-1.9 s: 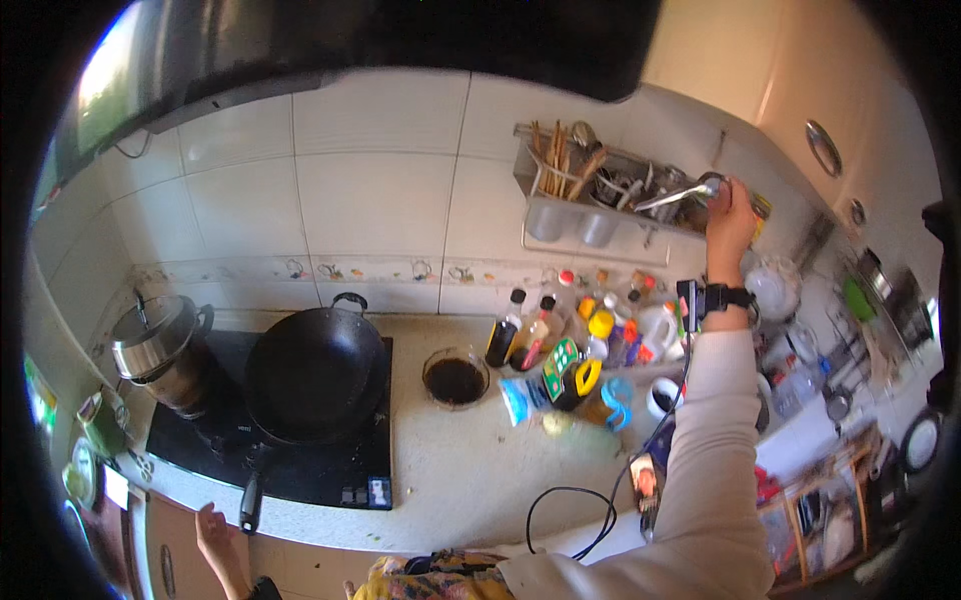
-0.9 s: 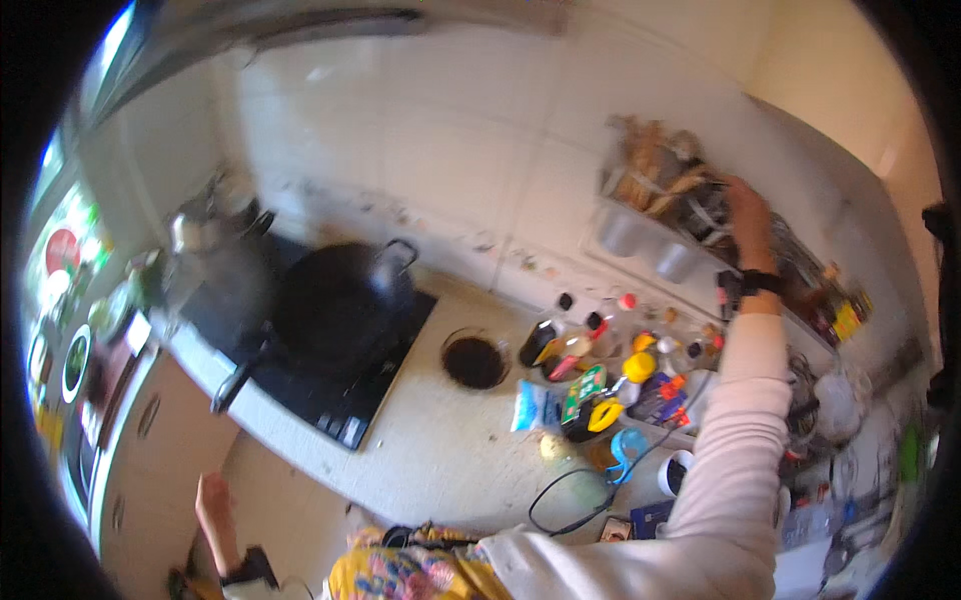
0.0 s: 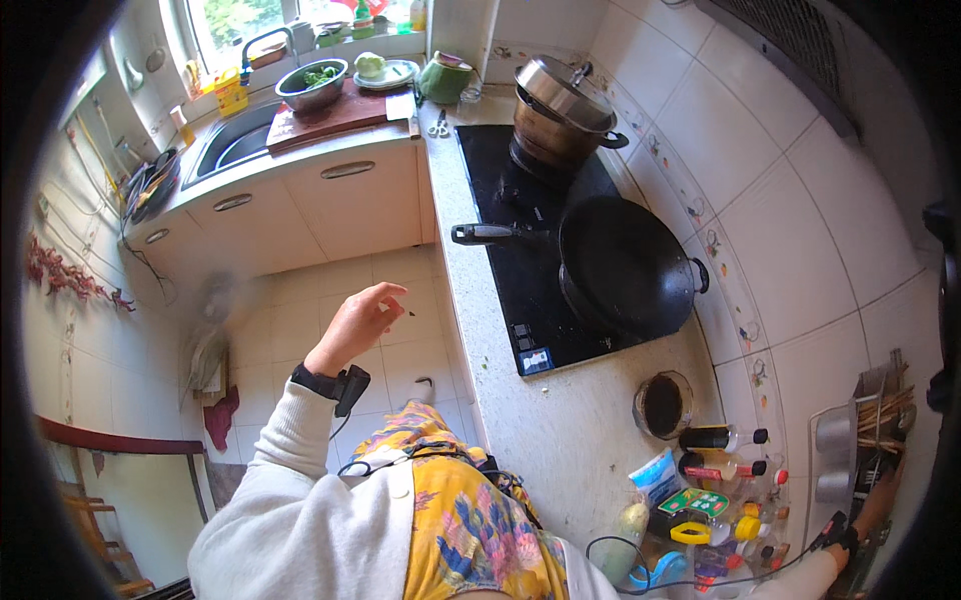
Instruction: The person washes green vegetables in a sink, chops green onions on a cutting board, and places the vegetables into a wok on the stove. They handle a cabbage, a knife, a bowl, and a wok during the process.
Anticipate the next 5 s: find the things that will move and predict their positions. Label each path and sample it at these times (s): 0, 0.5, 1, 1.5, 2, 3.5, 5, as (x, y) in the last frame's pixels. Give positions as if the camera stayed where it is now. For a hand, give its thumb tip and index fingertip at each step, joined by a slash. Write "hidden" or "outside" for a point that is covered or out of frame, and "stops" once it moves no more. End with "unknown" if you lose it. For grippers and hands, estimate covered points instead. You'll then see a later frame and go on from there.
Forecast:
black wok: (625, 267) (625, 267) (621, 265) (636, 267) (656, 272) stops
left hand: (399, 311)/(406, 295) (397, 316)/(404, 297) (499, 262)/(506, 232) (501, 284)/(518, 249) (328, 182)/(334, 173) (296, 160)/(303, 156) (432, 83)/(424, 83)
right hand: (888, 467)/(901, 457) (888, 494)/(895, 496) (742, 465)/(755, 460) (644, 349)/(651, 344) (525, 181)/(534, 187) (557, 274)/(557, 268) (482, 123)/(504, 105)

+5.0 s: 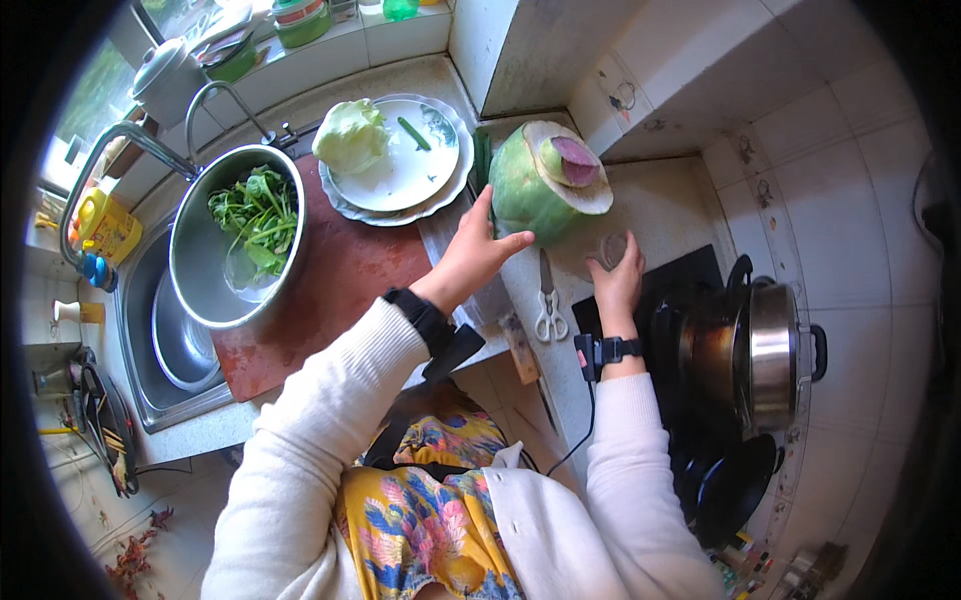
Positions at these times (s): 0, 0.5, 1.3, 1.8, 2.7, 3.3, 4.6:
large green winter melon piece: (547, 184) (549, 176) (603, 197) (591, 195) stops
small clear glass cup: (610, 249) (657, 224) hidden hidden (659, 237) (659, 237) hidden
white-handled scissors: (548, 304) (548, 304) (548, 304) (548, 304) (546, 304) (526, 315) outside
bunch of green onion stalks: (480, 162) (480, 162) (480, 162) (477, 175) (376, 240) (267, 310) (232, 351)
left hand: (529, 236)/(486, 190) (545, 239)/(489, 186) (577, 245)/(546, 204) (402, 279)/(403, 258) (404, 266)/(416, 253) (300, 320)/(309, 313) (261, 343)/(267, 332)
right hand: (590, 261)/(629, 231) (647, 214)/(675, 203) (646, 200)/(666, 181) (466, 181)/(483, 181) (554, 286)/(536, 271) (559, 301)/(559, 295) outside

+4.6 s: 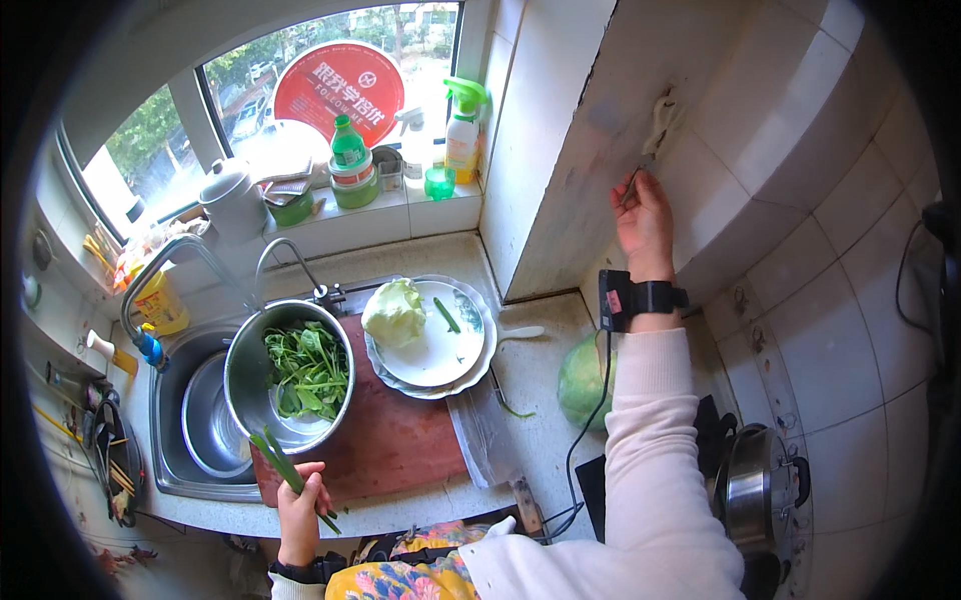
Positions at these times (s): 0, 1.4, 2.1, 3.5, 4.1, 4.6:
bunch of green onion stalks: (290, 475) (267, 487) (250, 490) (214, 385) stops
short green onion piece: (446, 315) (446, 315) (439, 280) hidden hidden hidden
left hand: (316, 475)/(321, 467) (293, 487)/(297, 478) (246, 480)/(255, 468) (209, 374)/(218, 367) (208, 367)/(218, 364) (224, 379)/(237, 378)
right hand: (641, 175)/(639, 171) (607, 205)/(643, 185) (447, 288)/(453, 285) (223, 385)/(237, 386) (225, 402)/(233, 418) (227, 401)/(233, 414)

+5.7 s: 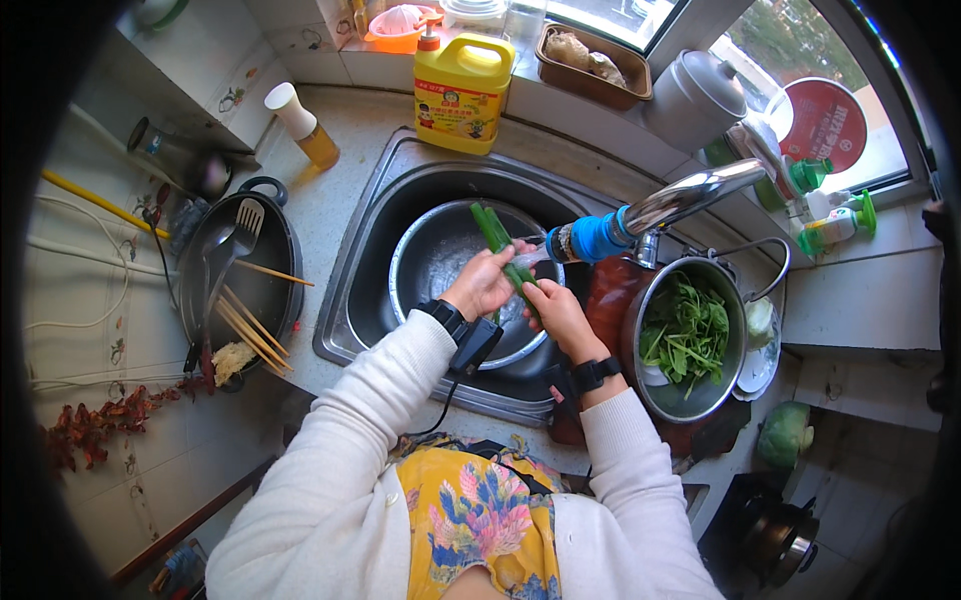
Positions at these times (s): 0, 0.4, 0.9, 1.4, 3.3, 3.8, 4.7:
bunch of green onion stalks: (506, 255) (470, 242) (489, 267) (521, 295) (502, 272) (519, 315) (484, 273)
left hand: (510, 244)/(522, 243) (462, 220)/(473, 215) (478, 237)/(491, 239) (524, 280)/(537, 276) (509, 244)/(519, 247) (526, 286)/(534, 296) (491, 285)/(493, 275)
right hand: (524, 283)/(521, 299) (551, 288)/(544, 286) (539, 278)/(539, 286) (545, 259)/(538, 263) (557, 293)/(562, 277) (537, 260)/(530, 263) (594, 278)/(595, 259)

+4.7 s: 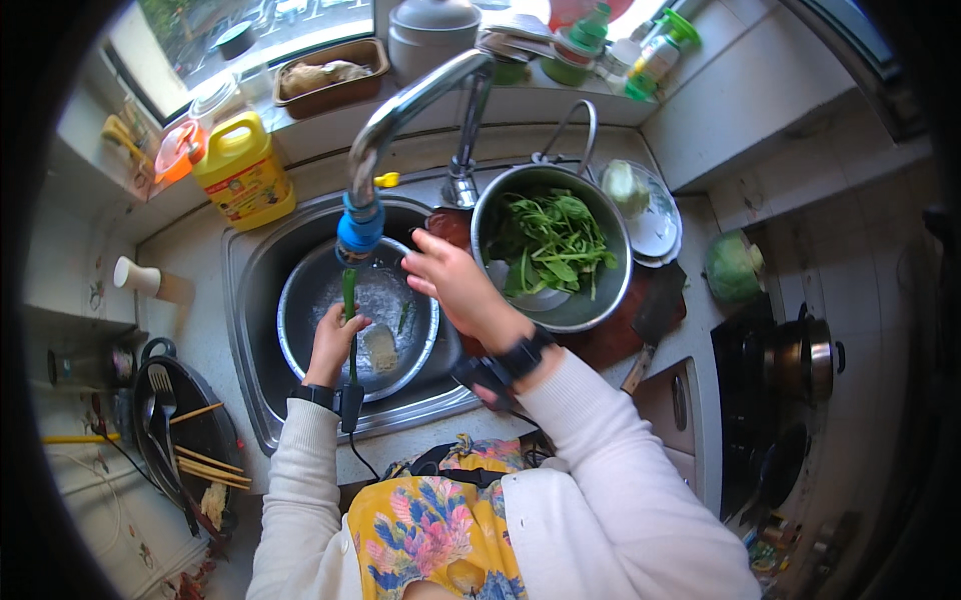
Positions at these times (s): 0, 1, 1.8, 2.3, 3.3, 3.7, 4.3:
bunch of green onion stalks: (350, 307) (449, 327) (428, 421) (657, 268) (548, 288) (524, 316) (513, 332)
steel bowl of leafy greens: (551, 247) (538, 251) (527, 323) (711, 234) (699, 226) stops
cleaver with wooden handle: (659, 304) (679, 306) (692, 306) (710, 352) (686, 298) (594, 299) (569, 292)
left hand: (360, 314)/(359, 304) (455, 294)/(455, 303) (433, 390)/(436, 398) (674, 240)/(669, 247) (555, 294)/(549, 277) (531, 326)/(530, 305) (542, 333)/(547, 327)
right hand: (418, 254)/(418, 236) (673, 354)/(676, 347) (685, 358)/(689, 351) (691, 399)/(695, 396) (685, 366)/(690, 358) (638, 347)/(637, 331) (620, 335)/(614, 322)

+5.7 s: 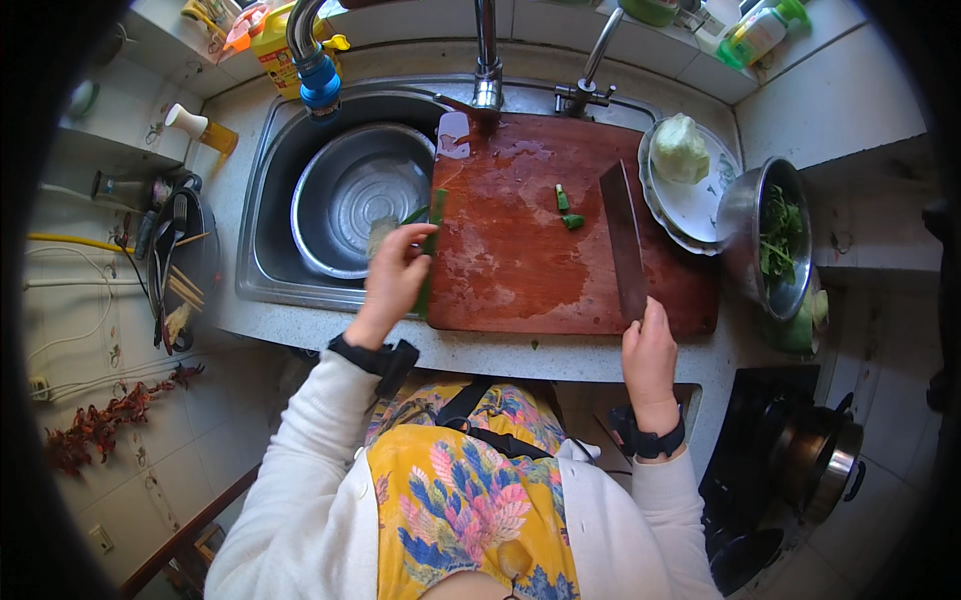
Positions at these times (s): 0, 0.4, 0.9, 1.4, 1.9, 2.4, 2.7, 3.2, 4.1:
bunch of green onion stalks: (429, 252) (446, 252) (531, 271) (540, 263) (535, 232) (562, 258) stops
cleaver with wooden handle: (623, 240) (555, 221) (606, 271) (550, 281) (585, 263) (586, 264) (586, 268) (577, 270) (578, 261)
left hand: (425, 259)/(434, 230) (446, 261)/(454, 226) (450, 225)/(453, 222) (517, 280)/(516, 271) (519, 234)/(519, 226) (557, 274)/(553, 258) (549, 270)/(550, 264) stops
right hand: (632, 318)/(640, 291) (582, 307)/(584, 279) (627, 364)/(635, 337) (590, 368)/(591, 338) (613, 357)/(617, 329) (607, 361)/(611, 332) (606, 359)/(612, 326) (609, 372)/(613, 337) (600, 346)/(605, 315)

